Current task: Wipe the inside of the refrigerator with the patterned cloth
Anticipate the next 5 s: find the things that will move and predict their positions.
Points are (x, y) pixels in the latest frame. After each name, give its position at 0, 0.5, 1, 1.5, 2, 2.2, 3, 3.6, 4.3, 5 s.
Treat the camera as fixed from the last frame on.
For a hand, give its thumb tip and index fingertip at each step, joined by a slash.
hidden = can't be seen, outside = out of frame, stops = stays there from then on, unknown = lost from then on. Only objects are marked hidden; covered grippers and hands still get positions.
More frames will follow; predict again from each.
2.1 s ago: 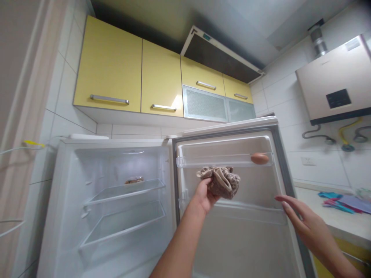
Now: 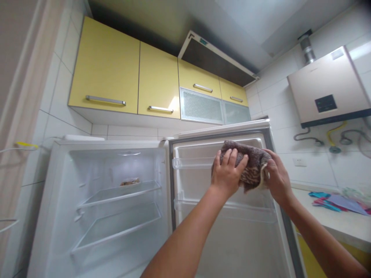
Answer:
brown patterned cloth: (245, 164) (209, 163) (181, 163) (221, 173) (248, 166) (245, 163) (233, 163) (260, 165) (200, 164) (252, 166)
left hand: (241, 175)/(245, 156) (202, 168)/(207, 154) (175, 170)/(174, 156) (213, 176)/(220, 166) (243, 172)/(255, 161) (234, 167)/(238, 151) (199, 171)/(199, 156) (181, 172)/(184, 158) (176, 174)/(180, 159) (177, 173)/(180, 159)
right hand: (269, 160)/(261, 151) (263, 157)/(257, 152) (259, 161)/(255, 153) (264, 160)/(257, 153) (256, 168)/(256, 150) (250, 169)/(248, 152) (224, 169)/(215, 155) (254, 171)/(258, 158) (189, 171)/(180, 165) (246, 170)/(247, 155)

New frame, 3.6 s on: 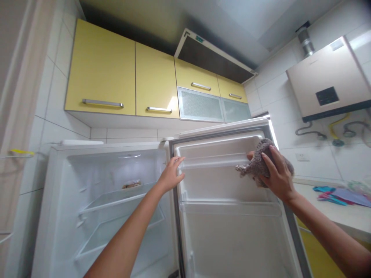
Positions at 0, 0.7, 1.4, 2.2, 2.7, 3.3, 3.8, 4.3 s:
brown patterned cloth: (264, 163) (202, 164) (256, 164) (191, 156) (193, 157) (196, 159) (196, 156) (235, 152)
right hand: (258, 169)/(262, 155) (190, 172)/(182, 166) (250, 168)/(250, 153) (182, 153)/(188, 153) unknown

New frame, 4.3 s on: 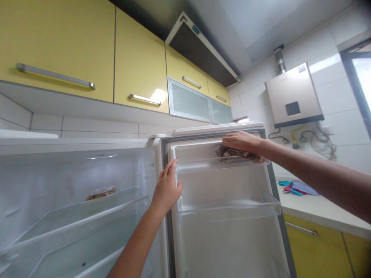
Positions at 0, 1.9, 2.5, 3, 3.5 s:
brown patterned cloth: (239, 153) (224, 159) (217, 159) (211, 158) (187, 159)
left hand: (177, 180)/(178, 161) (173, 182)/(178, 160) (174, 181)/(178, 160) (176, 184)/(179, 161) (180, 190)/(175, 163)
right hand: (227, 146)/(227, 148) (216, 151)/(214, 153) unknown

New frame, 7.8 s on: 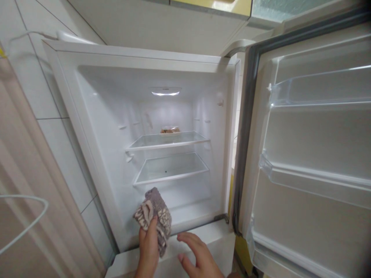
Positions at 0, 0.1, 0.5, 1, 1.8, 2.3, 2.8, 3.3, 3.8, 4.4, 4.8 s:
brown patterned cloth: (154, 216) (158, 200) (165, 215) (165, 207) (193, 205) (150, 210) (165, 211) (198, 203) (172, 207) (155, 209) (186, 196)
left hand: (156, 214)/(155, 208) (167, 210)/(164, 198) (177, 216)/(172, 205) (177, 209)/(173, 199) (205, 205)/(203, 196) (155, 213)/(158, 201) (177, 213)/(176, 202) (214, 206)/(211, 196) (177, 209)/(178, 200) (166, 212)/(166, 203) (200, 198)/(196, 190)
right hand: (182, 258)/(177, 240) (185, 255)/(181, 240) (198, 246)/(194, 236) (207, 212)/(206, 204) (208, 209)/(205, 202) (211, 227)/(204, 209) (206, 224)/(204, 210) (212, 219)/(211, 205) (204, 215)/(203, 205) (205, 216)/(202, 208) (205, 216)/(202, 208)

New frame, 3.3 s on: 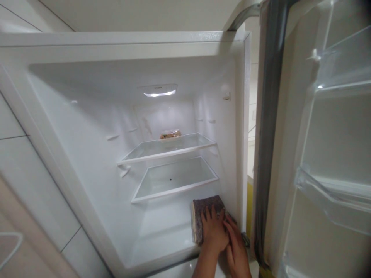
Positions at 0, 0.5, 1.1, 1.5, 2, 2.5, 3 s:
brown patterned cloth: (209, 219) (178, 224) (159, 228) (195, 209) (199, 199) (161, 213) (157, 217)
left hand: (228, 224)/(224, 209) (184, 228)/(186, 215) (172, 231)/(171, 218) (210, 211)/(205, 200) (209, 202)/(205, 192) (167, 213)/(167, 202) (164, 226)/(165, 212)
right hand: (227, 241)/(225, 223) (217, 233)/(215, 220) (218, 235)/(214, 224) stops

